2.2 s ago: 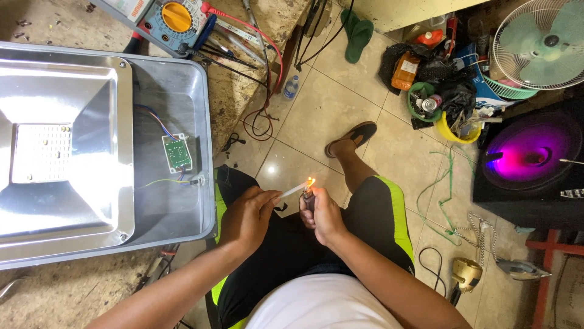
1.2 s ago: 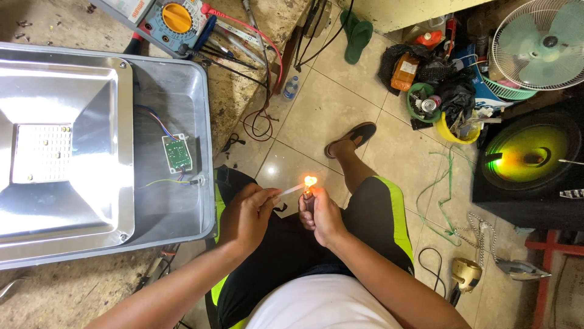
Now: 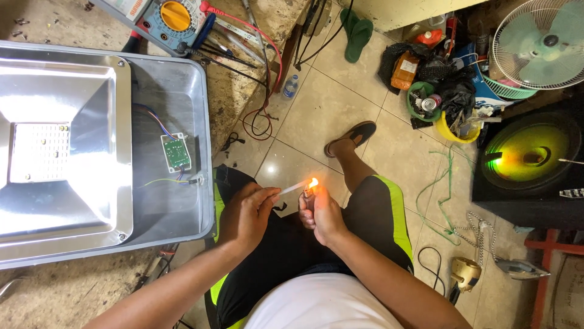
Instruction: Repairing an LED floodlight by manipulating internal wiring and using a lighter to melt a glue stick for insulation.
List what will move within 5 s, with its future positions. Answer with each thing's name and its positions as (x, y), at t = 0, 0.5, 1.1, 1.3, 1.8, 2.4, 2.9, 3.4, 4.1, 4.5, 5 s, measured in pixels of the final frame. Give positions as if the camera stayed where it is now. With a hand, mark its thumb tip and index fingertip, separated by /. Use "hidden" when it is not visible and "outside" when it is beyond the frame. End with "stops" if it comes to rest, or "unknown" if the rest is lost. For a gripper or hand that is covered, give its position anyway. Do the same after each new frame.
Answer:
translucent glue stick: (283, 192) (283, 192) (283, 193) (287, 192) (285, 207) (244, 149) (230, 155) (230, 146) (197, 129) (217, 196) (172, 253)
dark lighter: (308, 198) (309, 199) (313, 199) (319, 209) (299, 198) (242, 168) (230, 174) (232, 166) (209, 155) (210, 206) (181, 248)
left hand: (276, 197)/(280, 191) (276, 198)/(279, 191) (276, 199)/(281, 193) (276, 197)/(285, 194) (277, 191)/(281, 199) (290, 225)/(283, 226) (289, 224)/(282, 226) (288, 223)/(281, 225) (286, 222)/(281, 223) (286, 220)/(277, 224) (283, 207)/(274, 210)
right hand: (314, 186)/(302, 206) (314, 185)/(302, 206) (323, 182)/(302, 203) (297, 211)/(306, 198) (292, 186)/(287, 181) (212, 172)/(214, 163) (201, 177)/(201, 171) (204, 169)/(204, 160) (184, 168)/(182, 163) (189, 204)/(190, 188) (177, 223)/(164, 217)

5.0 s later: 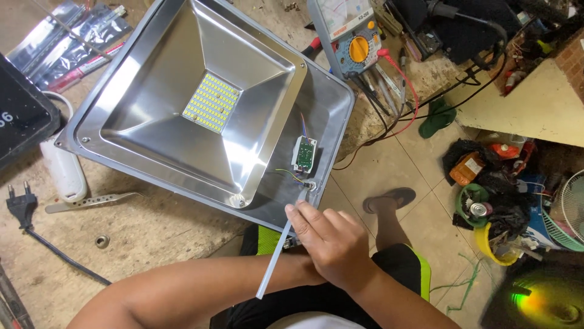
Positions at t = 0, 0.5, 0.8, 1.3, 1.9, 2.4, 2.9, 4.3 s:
translucent glue stick: (282, 242) (275, 231) (276, 236) (300, 236) (370, 175) (366, 182) (351, 179) (362, 155)
dark lighter: (291, 242) (284, 233) (287, 236) (311, 233) (359, 193) (353, 200) (340, 196) (355, 182)
left hand: (349, 243)/(336, 241) (302, 219)/(294, 218) (339, 241)/(330, 239) (344, 256)/(334, 254) (348, 264)/(337, 263) stops
right hand: (298, 219)/(288, 207) (298, 211)/(290, 204) (299, 215)/(292, 206) (309, 214)/(305, 198) (334, 182)/(335, 172) (332, 186)/(331, 176) (321, 184)/(320, 175) (327, 177)/(326, 171)

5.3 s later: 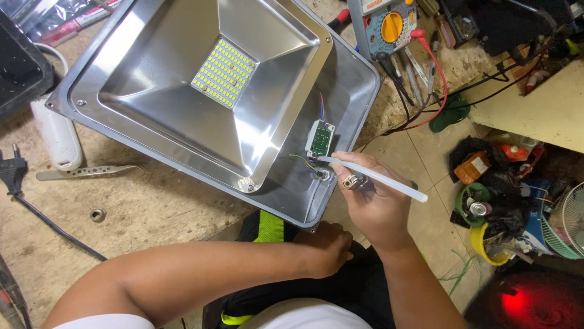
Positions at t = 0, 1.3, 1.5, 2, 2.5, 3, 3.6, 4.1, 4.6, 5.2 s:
translucent glue stick: (372, 175) (379, 169) (375, 169) (372, 171) (398, 161) (398, 134) (404, 122) (445, 132) (394, 271) (374, 250)
dark lighter: (357, 183) (363, 181) (356, 180) (357, 181) (382, 171) (385, 144) (386, 131) (439, 142) (382, 267) (403, 248)
left hand: (353, 256)/(343, 249) (352, 255)/(341, 251) (353, 255)/(343, 252) (353, 256)/(342, 250) (353, 257)/(343, 251) (353, 255)/(342, 253) (352, 255)/(343, 251) (361, 256)/(352, 254) (372, 234)/(379, 252) (378, 237)/(382, 240)
right hand: (336, 167)/(339, 156) (343, 166)/(344, 156) (337, 168)/(337, 156) (340, 167)/(342, 158) (353, 158)/(355, 148) (351, 136)/(350, 131) (364, 121)/(366, 117) (405, 125)/(405, 118) (387, 264)/(391, 236) (383, 239)/(384, 237)

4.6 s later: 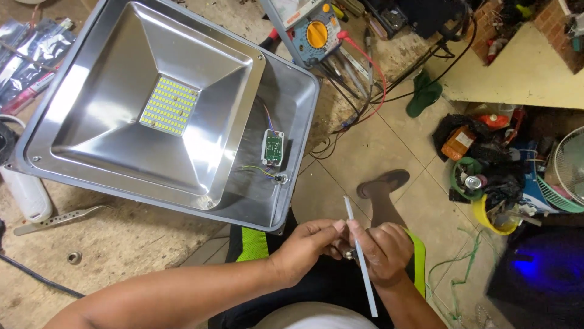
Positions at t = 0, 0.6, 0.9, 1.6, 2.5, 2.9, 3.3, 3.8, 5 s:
translucent glue stick: (360, 255) (344, 240) (338, 240) (333, 237) (324, 242) (325, 248) (328, 236) (319, 233) (335, 215)
dark lighter: (349, 253) (384, 234) (343, 198) (338, 202) (346, 212) (351, 217) (363, 233) (384, 192) (358, 232)
left hand: (341, 224)/(352, 240) (344, 226)/(351, 228) (342, 235)/(349, 238) (339, 229)/(348, 232) (336, 232)/(340, 233) (339, 233)/(348, 242) (335, 234)/(335, 234) (326, 231)/(324, 231) (339, 218)/(334, 212)
right hand: (353, 249)/(353, 222) (362, 229)/(366, 227) (341, 179)/(337, 205) (333, 192)/(337, 209) (349, 199)/(349, 220) (349, 196)/(347, 225) (358, 223)/(355, 221) (373, 198)/(358, 167) (359, 215)/(350, 240)

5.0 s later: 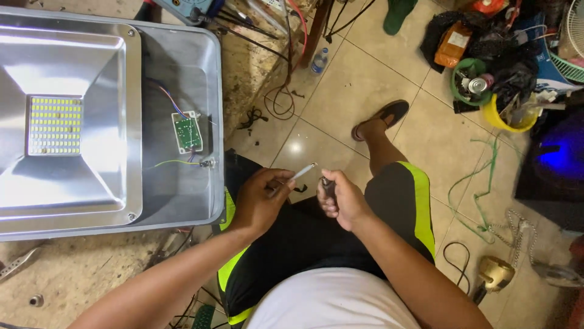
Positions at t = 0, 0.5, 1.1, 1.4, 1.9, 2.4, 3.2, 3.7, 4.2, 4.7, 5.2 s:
translucent glue stick: (292, 179) (292, 181) (292, 184) (293, 185) (293, 184) (295, 183) (327, 197) (410, 155) (430, 149) (440, 164) (441, 168)
dark lighter: (328, 186) (321, 188) (319, 189) (319, 190) (319, 192) (320, 191) (384, 174) (420, 177) (423, 175) (442, 185) (443, 190)
left hand: (295, 181)/(292, 176) (291, 186)/(295, 177) (293, 188)/(296, 179) (297, 186)/(299, 181) (295, 183)/(299, 178) (295, 184)/(299, 179) (326, 202)/(327, 191) (404, 157)/(407, 152) (422, 150)/(423, 148) (433, 164)/(436, 162) (432, 168)/(436, 166)
right hand: (324, 169)/(322, 197) (322, 174)/(314, 197) (321, 176)/(312, 196) (322, 176)/(313, 197) (322, 178)/(314, 201) (323, 177)/(315, 200) (385, 173)/(373, 175) (428, 164)/(408, 182) (433, 166)/(416, 181) (454, 176)/(431, 188) (456, 180)/(432, 191)

